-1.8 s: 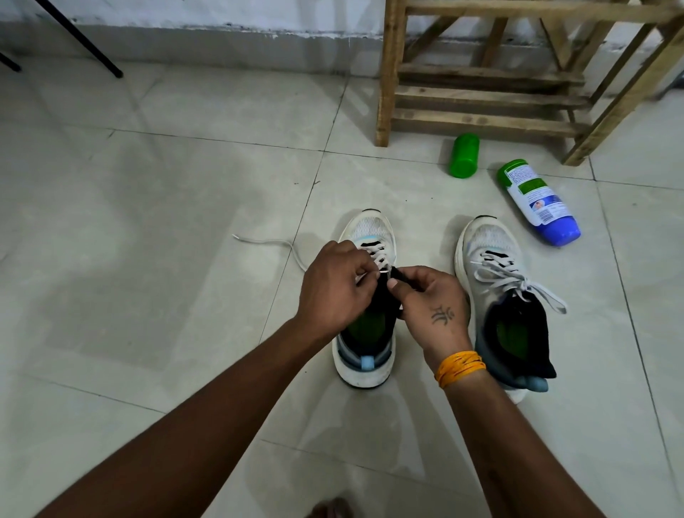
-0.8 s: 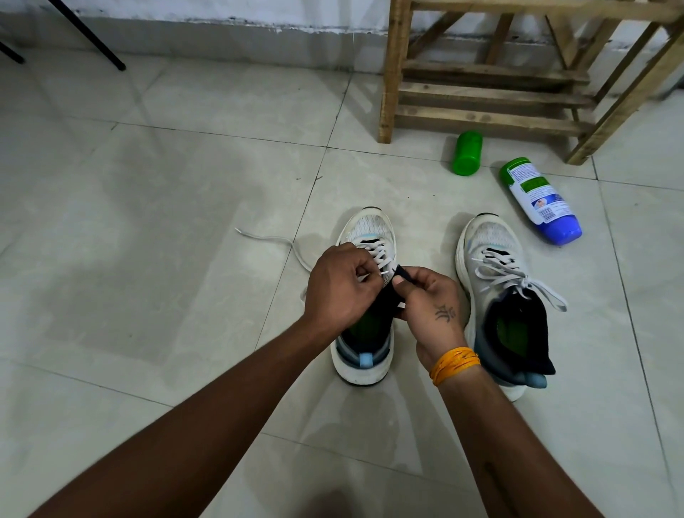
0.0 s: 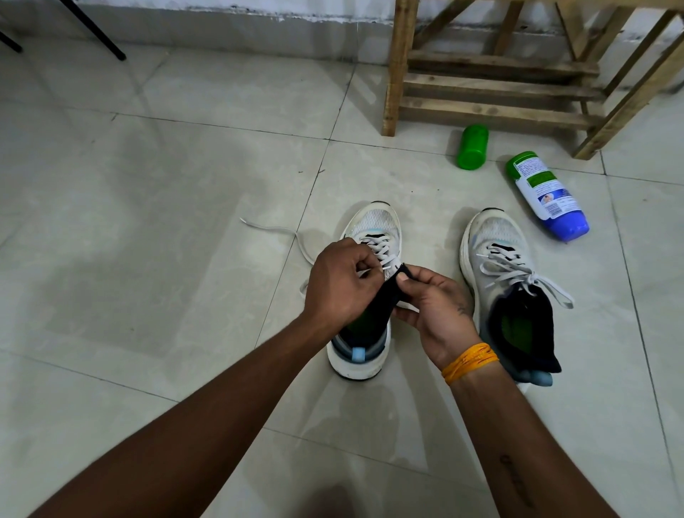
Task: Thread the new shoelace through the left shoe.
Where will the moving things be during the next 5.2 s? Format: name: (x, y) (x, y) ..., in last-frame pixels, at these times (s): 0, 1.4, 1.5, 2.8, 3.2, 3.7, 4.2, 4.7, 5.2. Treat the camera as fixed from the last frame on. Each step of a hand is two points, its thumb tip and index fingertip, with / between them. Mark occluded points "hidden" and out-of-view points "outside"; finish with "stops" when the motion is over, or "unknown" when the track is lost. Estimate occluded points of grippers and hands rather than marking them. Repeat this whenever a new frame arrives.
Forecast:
white sneaker with black collar: (374, 299) (363, 295) (362, 295) (357, 292) stops
white shoelace: (379, 253) (373, 251) (372, 251) (361, 255) (362, 253) (362, 252) (363, 253) (365, 252) (364, 246)
left hand: (373, 272)/(377, 272) (371, 267)/(372, 268) (371, 269)/(373, 269) (333, 274)/(326, 278) (334, 272)/(326, 277) (335, 271)/(328, 275) (334, 272)/(328, 276) (373, 272)/(356, 257) (372, 231)/(372, 230)
right hand: (397, 280)/(388, 271) (386, 279)/(380, 264) (386, 275)/(379, 265) (406, 275)/(410, 277) (396, 270)/(397, 273) (406, 274)/(409, 279) (403, 275)/(404, 283) (395, 266)/(390, 264) (385, 235)/(371, 230)

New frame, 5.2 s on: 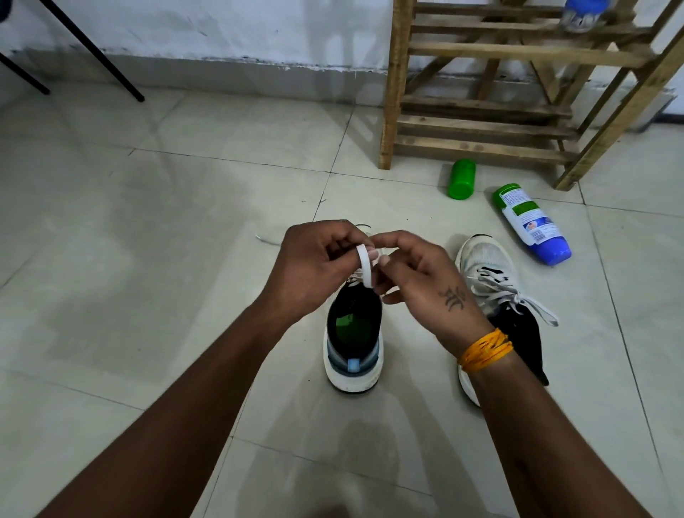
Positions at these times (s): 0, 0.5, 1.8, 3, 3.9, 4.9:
white sneaker with black collar: (356, 308) (356, 308) (356, 308) (348, 317) (342, 316) (365, 307)
white shoelace: (363, 267) (346, 249) (360, 271) (353, 270) (362, 269) (364, 277)
left hand: (371, 253)/(371, 253) (360, 250)/(358, 252) (350, 282)/(342, 280) (327, 288)/(335, 289) (325, 285)/(336, 287) (284, 311)/(280, 319)
right hand: (382, 257)/(369, 253) (360, 261)/(360, 265) (376, 270)/(372, 272) (349, 285)/(360, 302) (348, 288)/(350, 293) (395, 301)/(403, 303)

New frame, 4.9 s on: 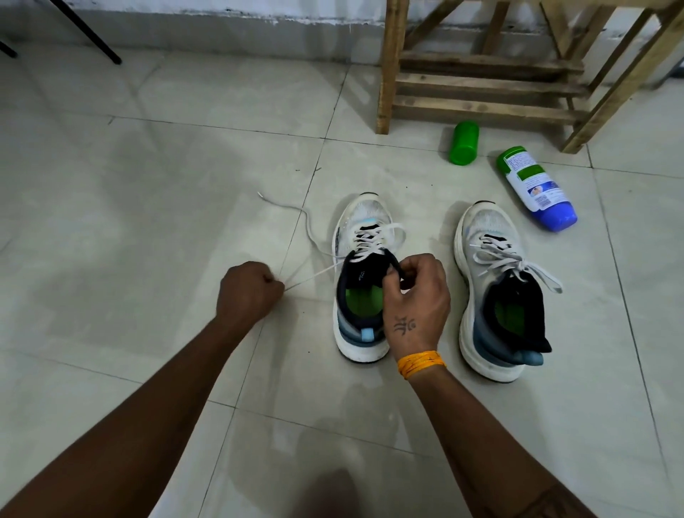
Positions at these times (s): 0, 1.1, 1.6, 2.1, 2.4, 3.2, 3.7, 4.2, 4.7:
white shoelace: (361, 248) (367, 245) (367, 242) (361, 236) (334, 189) (311, 198) (338, 245) (378, 237) (378, 235)
left hand: (280, 284)/(276, 292) (318, 264)/(312, 273) (344, 237)/(347, 250) (333, 182)/(348, 189) (319, 141)/(338, 147) (302, 140)/(323, 148) (341, 192)/(345, 191) (370, 254)/(369, 259) (379, 255)/(382, 258)
right hand: (395, 271)/(402, 273) (394, 271)/(399, 272) (391, 271)/(397, 272) (387, 267)/(393, 262) (329, 198)/(329, 215) (308, 228)/(306, 242) (355, 242)/(343, 234) (388, 256)/(391, 254) (391, 262)/(390, 261)

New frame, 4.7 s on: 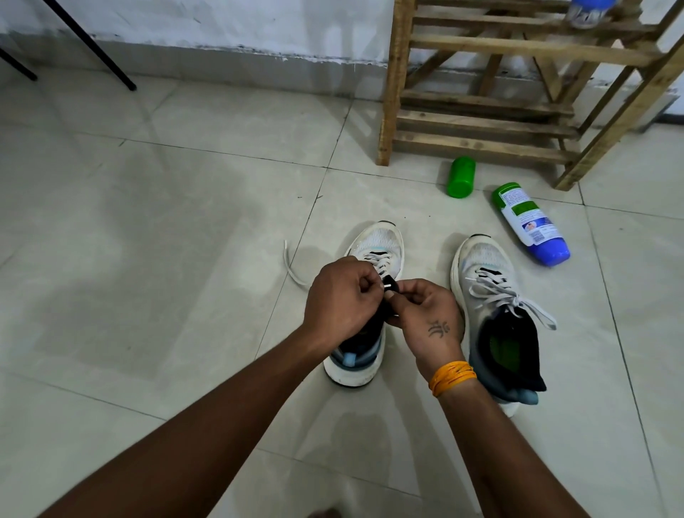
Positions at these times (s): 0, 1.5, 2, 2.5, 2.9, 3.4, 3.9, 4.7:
white sneaker with black collar: (373, 316) (364, 317) (366, 313) (367, 311) (360, 304) stops
white shoelace: (377, 267) (364, 269) (362, 264) (369, 263) (366, 279) (363, 276) (364, 271) (365, 267)
left hand: (378, 286)/(380, 289) (368, 295)/(373, 298) (367, 285)/(374, 286) (366, 285)/(375, 280) (334, 310)/(335, 300) (335, 297)/(330, 299) stops
right hand: (389, 294)/(388, 292) (381, 297)/(378, 289) (387, 292)/(377, 290) (389, 289)/(384, 294) (416, 303)/(414, 313) (417, 308)/(427, 308) (414, 308)/(422, 307) (396, 283)/(395, 284)

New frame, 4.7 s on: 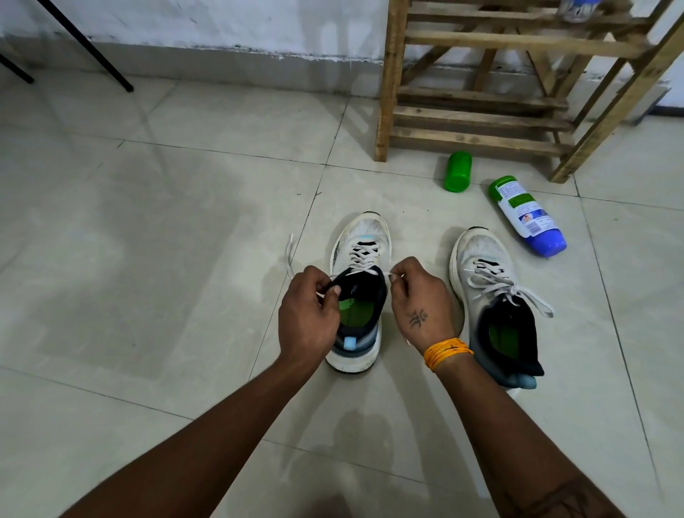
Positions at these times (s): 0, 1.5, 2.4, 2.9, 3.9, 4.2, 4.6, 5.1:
white shoelace: (364, 260) (370, 239) (374, 239) (374, 232) (356, 249) (366, 241) (373, 262) (374, 263)
left hand: (334, 288)/(328, 289) (345, 238)/(372, 230) (356, 234)/(379, 224) (379, 235)/(362, 228) (351, 237)/(348, 235) (357, 226)/(351, 233) (314, 251)/(315, 258) (355, 266)/(360, 267)
right hand: (396, 274)/(395, 275) (372, 218)/(367, 236) (385, 219)/(382, 225) (390, 219)/(385, 220) (360, 239)/(372, 250) (390, 228)/(391, 244) (425, 279)/(432, 299) (390, 272)/(393, 277)

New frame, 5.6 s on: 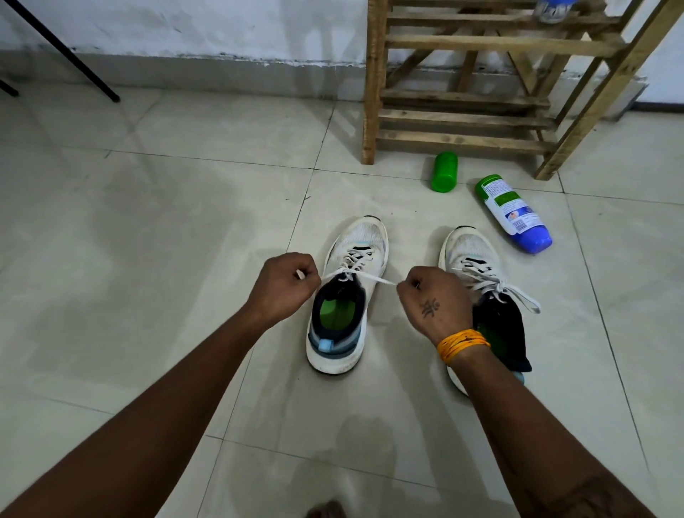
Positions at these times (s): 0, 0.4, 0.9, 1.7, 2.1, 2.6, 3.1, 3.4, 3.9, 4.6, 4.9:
white shoelace: (352, 270) (354, 267) (357, 267) (362, 239) (362, 226) (369, 220) (365, 221) (366, 222) (358, 259) stops
left hand: (313, 279)/(315, 282) (321, 249)/(322, 289) (337, 250)/(340, 250) (353, 126)/(363, 137) (367, 99)/(375, 109) (385, 97)/(382, 108) (380, 87)/(375, 96) (377, 87)/(374, 98) (315, 235)/(313, 244) (341, 249)/(333, 275) (335, 266)/(335, 260)
right hand: (404, 280)/(409, 290) (382, 255)/(379, 298) (372, 249)/(367, 267) (386, 126)/(385, 155) (392, 127)/(379, 120) (394, 91)/(392, 96) (387, 82)/(384, 83) (384, 86)/(384, 85) (411, 219)/(409, 227) (348, 267)/(366, 261) (368, 255)/(370, 264)

